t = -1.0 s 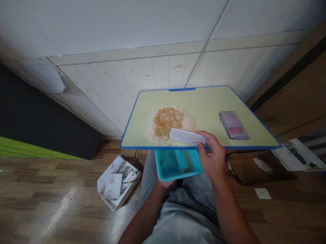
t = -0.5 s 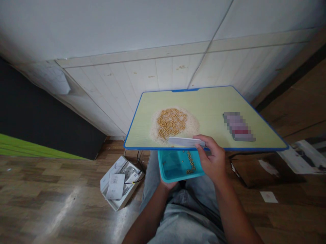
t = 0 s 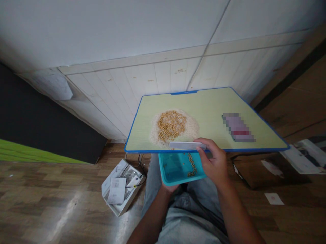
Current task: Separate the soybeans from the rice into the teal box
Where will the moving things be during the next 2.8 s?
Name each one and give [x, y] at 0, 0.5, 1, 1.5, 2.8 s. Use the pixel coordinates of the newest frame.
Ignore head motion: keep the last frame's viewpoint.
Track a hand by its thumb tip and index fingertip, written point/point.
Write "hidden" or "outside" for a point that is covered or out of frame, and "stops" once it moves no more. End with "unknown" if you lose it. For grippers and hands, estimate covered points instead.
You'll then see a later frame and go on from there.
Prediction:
white rectangular card: [187, 146] [189, 146] [192, 140] [190, 142] [202, 125]
right hand: [196, 144]/[191, 143] [198, 145]/[194, 143] [199, 146]/[197, 136] [196, 149]/[196, 137] [208, 130]/[209, 118]

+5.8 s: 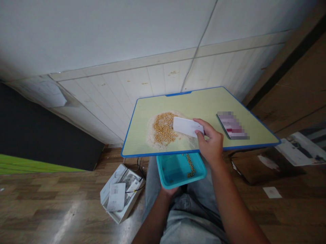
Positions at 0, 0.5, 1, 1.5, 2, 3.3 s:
white rectangular card: [188, 127] [185, 131] [184, 133] [186, 136] [185, 137] [188, 143]
right hand: [195, 132]/[190, 121] [193, 133]/[186, 125] [193, 134]/[186, 127] [194, 136]/[188, 129] [193, 136]/[188, 130] [197, 140]/[191, 135]

